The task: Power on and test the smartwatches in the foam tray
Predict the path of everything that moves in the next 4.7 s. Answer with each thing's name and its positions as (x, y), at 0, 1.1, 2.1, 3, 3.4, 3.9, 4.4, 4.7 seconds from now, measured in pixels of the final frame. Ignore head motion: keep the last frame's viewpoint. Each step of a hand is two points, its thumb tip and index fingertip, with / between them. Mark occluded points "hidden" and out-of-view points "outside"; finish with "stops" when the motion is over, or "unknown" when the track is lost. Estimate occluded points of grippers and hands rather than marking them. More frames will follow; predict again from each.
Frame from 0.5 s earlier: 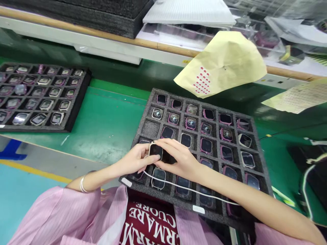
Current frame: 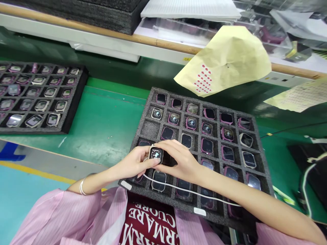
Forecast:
silver smartwatch: (156, 154) (157, 156) (151, 130) stops
purple smartwatch: (168, 134) (168, 134) (171, 134) (164, 159) stops
black charger with white cable: (152, 159) (152, 160) (163, 155) (159, 162) stops
left hand: (162, 160)/(159, 159) (162, 162)/(161, 157) (171, 174)/(168, 163) (169, 163)/(166, 160) (170, 163)/(165, 161) (169, 163)/(166, 160) (170, 165)/(167, 159) (169, 161)/(165, 159)
right hand: (153, 164)/(153, 147) (157, 166)/(155, 148) (166, 140)/(169, 131) (160, 169)/(161, 149) (160, 169)/(161, 149) (160, 167)/(161, 150) (163, 165)/(161, 148) (161, 164)/(160, 149)

